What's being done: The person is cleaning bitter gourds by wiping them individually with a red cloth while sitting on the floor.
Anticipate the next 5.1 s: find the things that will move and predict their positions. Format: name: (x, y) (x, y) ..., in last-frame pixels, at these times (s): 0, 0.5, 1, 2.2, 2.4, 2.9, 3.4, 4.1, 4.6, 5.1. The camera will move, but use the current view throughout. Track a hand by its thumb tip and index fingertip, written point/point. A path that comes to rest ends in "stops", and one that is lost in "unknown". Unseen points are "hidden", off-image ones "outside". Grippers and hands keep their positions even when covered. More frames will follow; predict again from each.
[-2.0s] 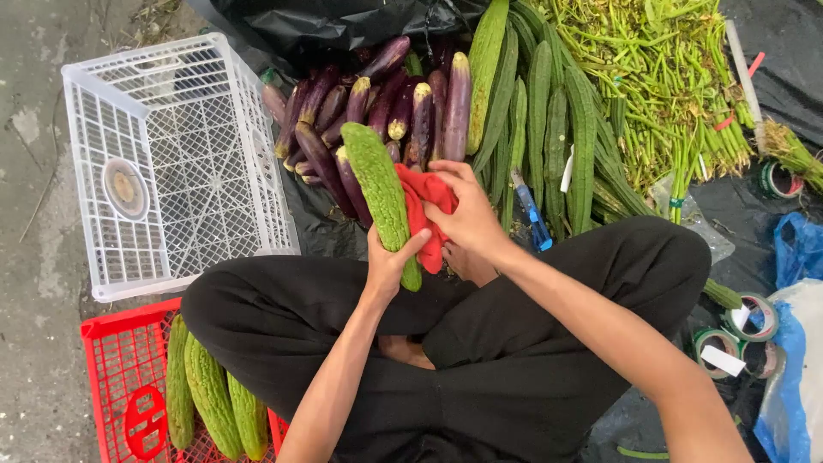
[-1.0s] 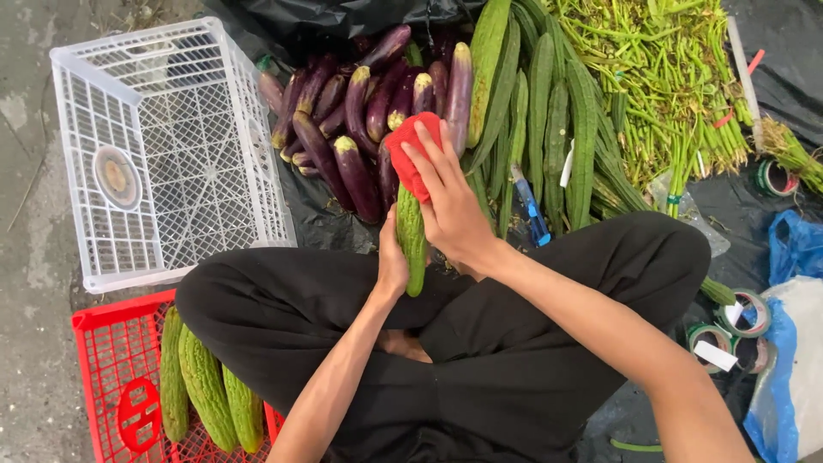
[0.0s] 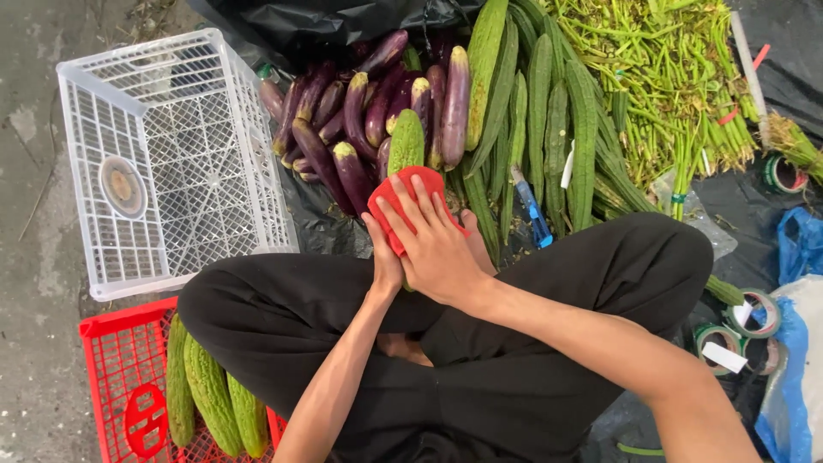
light green bitter gourd: (406, 199) (424, 207) (428, 213) (428, 254) (421, 257) (422, 247) (421, 248) (417, 255) (413, 248) (413, 249)
red cloth: (406, 206) (428, 172) (440, 179) (460, 171) (426, 182) (415, 209) (425, 204) (435, 191) (424, 214) (434, 209)
left hand: (358, 210)/(400, 196) (381, 220)/(428, 205) (387, 225)/(435, 209) (400, 217)/(442, 222) (396, 211)/(439, 245) (387, 213)/(435, 238) (392, 215)/(432, 230) (372, 215)/(435, 229) (366, 213)/(422, 225) (370, 210)/(424, 223)
right hand: (407, 240)/(377, 195) (440, 166)/(430, 133) (420, 189)/(447, 123) (431, 162)/(445, 169) (406, 202)/(430, 149) (393, 238)/(411, 195) (406, 220)/(422, 136) (429, 172)/(406, 145) (409, 215)/(426, 192) (416, 201)/(436, 189)

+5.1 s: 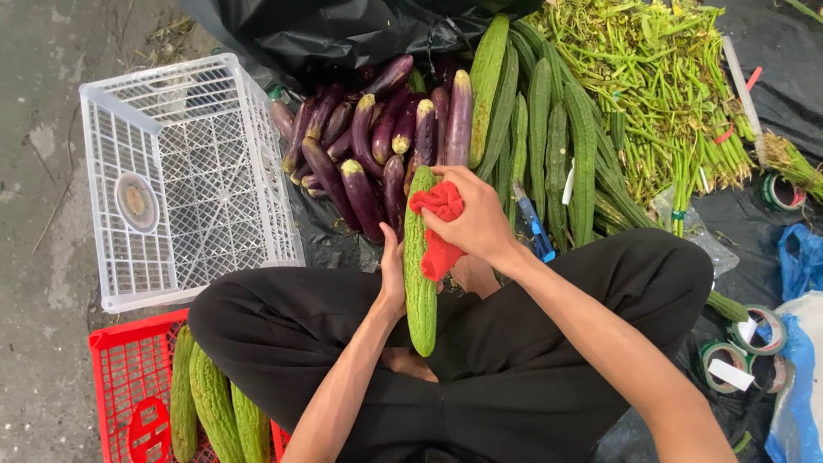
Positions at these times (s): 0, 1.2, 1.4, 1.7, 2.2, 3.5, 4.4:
light green bitter gourd: (418, 261) (415, 262) (415, 261) (394, 252) (421, 262) (396, 254) (418, 265)
red cloth: (438, 221) (435, 226) (437, 226) (418, 243) (440, 224) (425, 254) (443, 222)
left hand: (377, 223)/(428, 236) (375, 226)/(428, 239) (370, 226)/(430, 234) (352, 224)/(399, 216) (384, 229)/(429, 226) (352, 230)/(393, 226) (379, 227)/(427, 240)
right hand: (421, 214)/(441, 203) (418, 227)/(412, 196) (421, 224)/(416, 203) (413, 250)/(400, 234) (423, 225)/(422, 206) (408, 243)/(403, 227) (428, 212)/(418, 190)

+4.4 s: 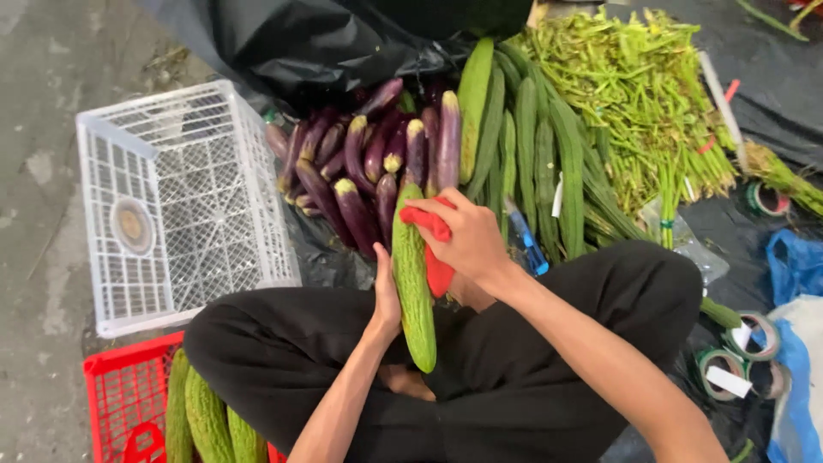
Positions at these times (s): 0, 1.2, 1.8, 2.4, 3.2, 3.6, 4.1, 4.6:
light green bitter gourd: (411, 278) (423, 270) (413, 264) (405, 268) (414, 265) (447, 260) (434, 229) (441, 237)
red cloth: (433, 235) (414, 233) (398, 244) (415, 184) (415, 246) (483, 197) (424, 281) (474, 222)
left hand: (371, 242)/(420, 253) (390, 230)/(437, 244) (368, 243)/(414, 241) (355, 234)/(409, 222) (369, 240)/(398, 213) (467, 286)/(454, 263) (436, 290)/(432, 248) (445, 285)/(425, 240)
right hand: (419, 226)/(408, 204) (399, 271)/(418, 214) (379, 283)/(382, 220) (413, 178)/(409, 149) (400, 251)/(423, 210) (455, 196)/(485, 172) (407, 284)/(404, 265) (459, 218)/(446, 207)

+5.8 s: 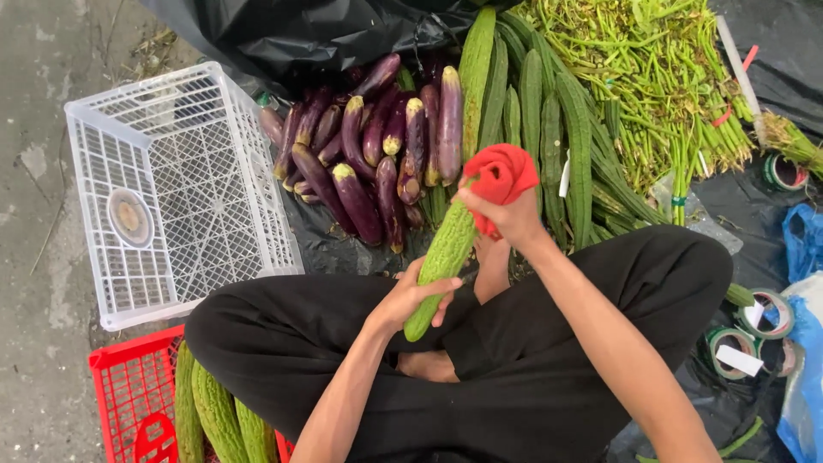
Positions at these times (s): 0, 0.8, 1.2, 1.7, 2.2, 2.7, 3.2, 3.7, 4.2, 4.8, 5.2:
light green bitter gourd: (445, 257) (452, 257) (419, 235) (427, 233) (409, 228) (428, 236) (424, 230) (415, 223) (414, 225) (406, 222) (413, 223)
red cloth: (498, 179) (504, 181) (424, 235) (474, 190) (430, 227) (468, 190) (442, 212) (437, 220) (448, 203) (414, 266) (422, 252)
left hand: (454, 283)/(458, 270) (464, 279)/(461, 266) (433, 265)/(427, 248) (400, 225)/(438, 250) (373, 222)/(417, 230) (386, 235)/(439, 243) (399, 225)/(442, 251) (385, 220)/(433, 244) (377, 224)/(430, 247) (357, 221)/(411, 230) (387, 226)/(414, 238)
right hand: (464, 196)/(479, 161) (450, 185)/(466, 174) (408, 248)/(402, 207) (440, 192)/(469, 150) (417, 240)/(408, 191) (454, 199)/(486, 142) (442, 224)/(431, 176) (407, 254)/(416, 196) (440, 216)/(437, 189) (425, 302)/(396, 267) (417, 281)/(400, 253)

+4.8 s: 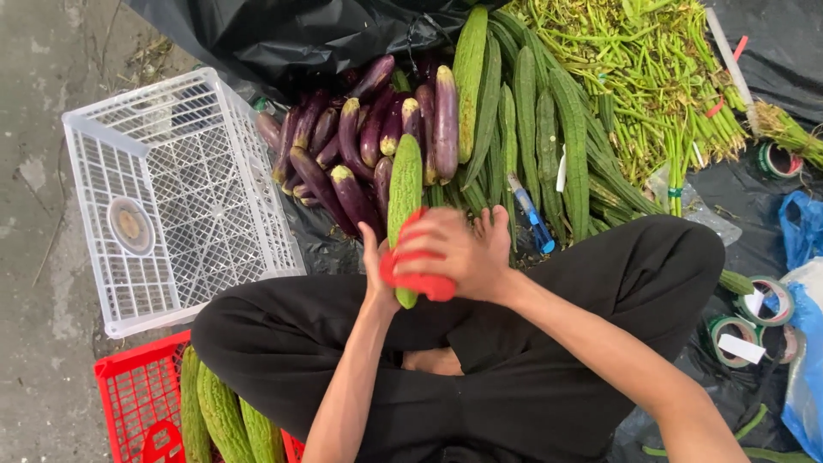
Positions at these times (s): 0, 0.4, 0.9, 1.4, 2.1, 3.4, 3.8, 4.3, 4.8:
light green bitter gourd: (405, 220) (412, 221) (397, 227) (412, 228) (420, 233) (423, 243) (435, 246) stops
red cloth: (415, 261) (422, 247) (422, 300) (416, 304) (434, 226) (438, 215) (464, 180) (502, 167) (482, 187)
left hand: (357, 220)/(411, 227) (387, 224)/(413, 236) (375, 219)/(408, 221) (387, 217)/(411, 208) (400, 220)/(422, 238) (401, 225)/(427, 245) (418, 234)/(428, 209) (434, 242)/(439, 217) (425, 230)/(443, 220)
right hand: (427, 295)/(398, 262) (418, 276)/(400, 249) (435, 328)/(395, 303) (434, 355)/(392, 323) (438, 264)/(412, 231) (436, 245)/(420, 219) (463, 183)/(443, 170) (501, 164)/(491, 142) (483, 184)/(465, 165)

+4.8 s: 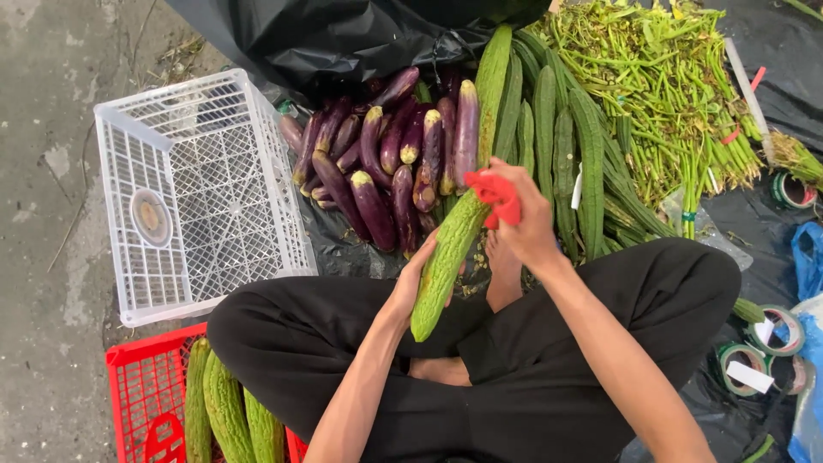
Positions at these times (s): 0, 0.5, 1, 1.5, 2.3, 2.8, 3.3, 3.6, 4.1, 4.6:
light green bitter gourd: (447, 257) (416, 242) (424, 247) (446, 262) (435, 260) (428, 250) (417, 242) (413, 249) (428, 250) (455, 267)
red cloth: (495, 197) (424, 311) (426, 309) (485, 191) (461, 218) (471, 200) (423, 312) (425, 325) (435, 282) (507, 204)
left hand: (436, 236)/(454, 227) (395, 230)/(422, 230) (405, 231)/(433, 242) (431, 247)/(447, 233) (420, 239)/(438, 230) (412, 225)/(433, 225) (399, 233)/(420, 235) (391, 229)/(420, 241) (410, 237)/(427, 244) (443, 250)/(456, 232)
right hand: (496, 194)/(479, 175) (443, 354)/(398, 320) (438, 330)/(404, 325) (478, 199)/(470, 175) (458, 212)/(443, 200) (462, 207)/(454, 188) (434, 358)/(398, 325) (412, 345)/(401, 344) (433, 297)/(416, 293) (501, 209)/(493, 177)

